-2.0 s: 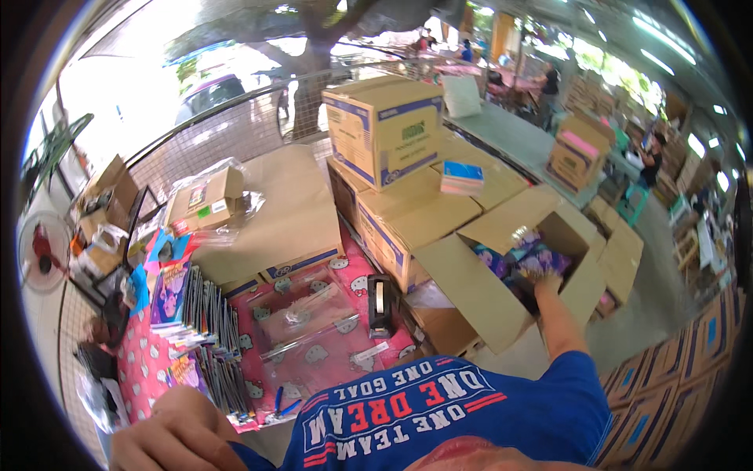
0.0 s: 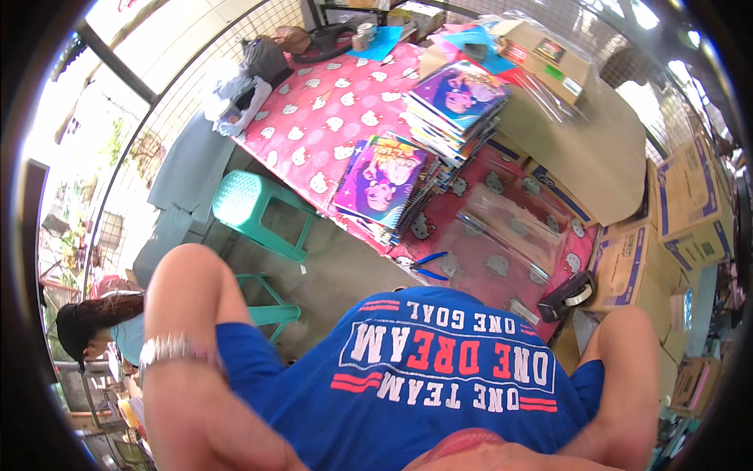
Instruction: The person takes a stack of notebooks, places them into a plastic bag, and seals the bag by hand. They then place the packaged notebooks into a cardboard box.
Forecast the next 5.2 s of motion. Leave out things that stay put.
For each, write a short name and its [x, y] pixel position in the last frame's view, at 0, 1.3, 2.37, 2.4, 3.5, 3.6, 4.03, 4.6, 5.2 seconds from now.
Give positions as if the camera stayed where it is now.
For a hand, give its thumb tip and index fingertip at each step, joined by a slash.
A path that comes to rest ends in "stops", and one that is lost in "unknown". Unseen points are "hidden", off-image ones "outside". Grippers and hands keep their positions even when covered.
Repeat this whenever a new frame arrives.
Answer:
stack of spiral notebooks: [459, 94] [452, 91] [462, 92] [463, 92] [491, 260] [494, 252] [486, 263] [481, 266] [499, 237]
left hand: outside [441, 77]/[434, 84] [451, 76]/[440, 81] [452, 75]/[443, 82] [479, 273]/[483, 227] [479, 266]/[484, 236] [467, 273]/[474, 263] [456, 269]/[467, 253] [489, 213]/[480, 205]

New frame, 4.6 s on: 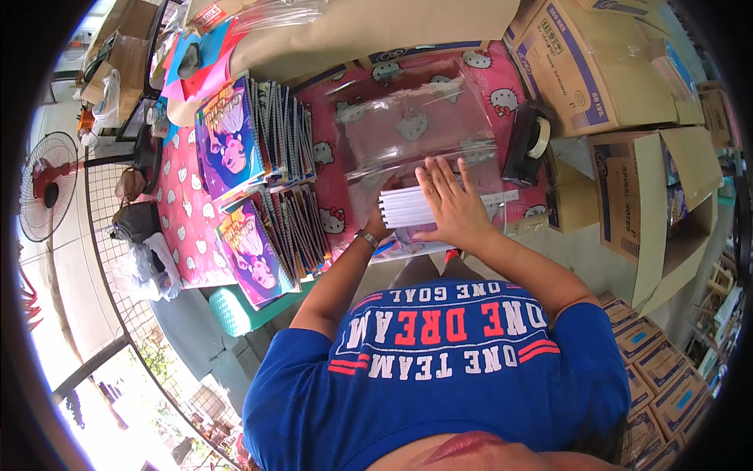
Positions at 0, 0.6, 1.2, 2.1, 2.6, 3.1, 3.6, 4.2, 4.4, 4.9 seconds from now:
stack of spiral notebooks: [414, 207] [415, 149] [419, 149] [419, 149] [419, 146] [414, 152] [416, 152] [420, 146] [414, 142] [408, 139]
clear plastic bag: [418, 151] [418, 151] [424, 190] [417, 183] [421, 157] [412, 148] [421, 144] [421, 136] [417, 133] [416, 132]
left hand: [407, 211]/[403, 188] [384, 138]/[374, 133] [369, 225]/[355, 218] [376, 208]/[373, 198] [438, 204]/[433, 174] [439, 202]/[434, 176] [380, 130]/[381, 112] [410, 155]/[396, 122] [405, 150]/[401, 138] [406, 154]/[404, 148]
right hand: [418, 231]/[422, 173] [439, 133]/[458, 148] [412, 234]/[416, 224] [428, 212]/[425, 199] [474, 120]/[477, 118] [405, 84]/[404, 79] [421, 142]/[411, 126] [479, 99]/[480, 97] [453, 168]/[455, 152] [448, 168]/[460, 145]

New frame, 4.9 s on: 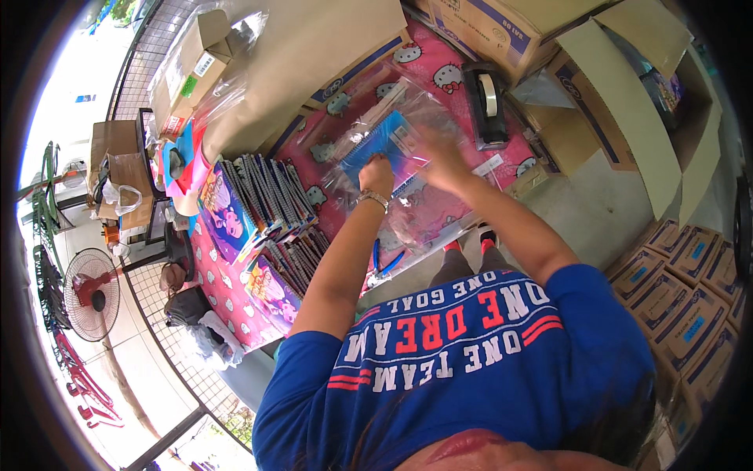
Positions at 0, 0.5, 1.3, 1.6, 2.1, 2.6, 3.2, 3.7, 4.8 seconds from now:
stack of spiral notebooks: [384, 153] [387, 153] [391, 153] [393, 159] [411, 187] [410, 185] [412, 184] [412, 194] [413, 193]
clear plastic bag: [388, 144] [393, 148] [390, 150] [396, 157] [409, 179] [406, 172] [408, 172] [412, 192] [411, 188]
left hand: [385, 167]/[382, 163] [405, 187]/[380, 156] [399, 181]/[384, 167] [359, 136]/[352, 147] [331, 173]/[361, 175] [387, 183]/[391, 169] [393, 179]/[391, 168] [396, 225]/[395, 193] [392, 224]/[388, 198]
right hand: [419, 164]/[421, 138] [493, 161]/[489, 165] [411, 152]/[423, 141] [401, 177]/[406, 179] [468, 146]/[453, 142] [426, 181]/[408, 152] [423, 174]/[414, 158] [445, 215]/[424, 183] [448, 213]/[427, 189]

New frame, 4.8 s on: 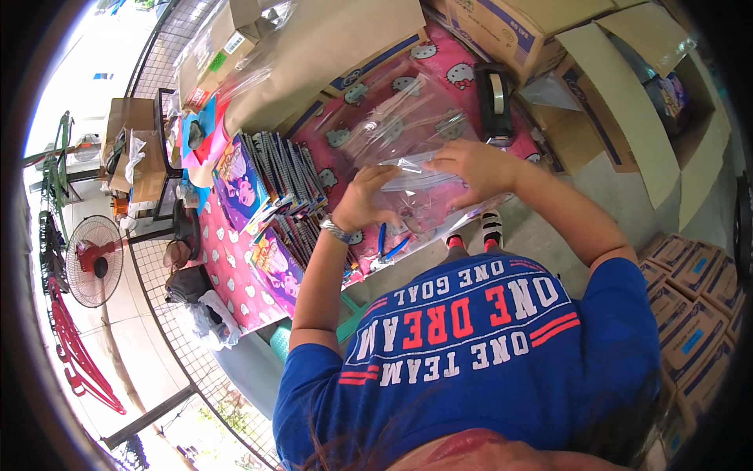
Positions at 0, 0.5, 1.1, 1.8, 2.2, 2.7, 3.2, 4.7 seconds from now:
stack of spiral notebooks: [421, 175] [416, 173] [422, 170] [425, 166] [427, 169] [428, 169] [427, 169] [405, 189]
clear plastic bag: [419, 168] [414, 168] [416, 160] [424, 154] [422, 158] [420, 158] [421, 158] [406, 176]
left hand: [399, 203]/[397, 177] [404, 191]/[403, 175] [405, 178]/[399, 163] [402, 161]/[400, 156] [405, 158]/[399, 147] [405, 158]/[398, 147] [405, 158]/[398, 147] [393, 215]/[373, 182]
right hand: [453, 194]/[434, 170] [423, 194]/[413, 149] [434, 133]/[425, 108] [490, 152]/[492, 155] [420, 138]/[432, 131] [411, 144]/[429, 140] [407, 142]/[417, 141] [464, 174]/[486, 129]

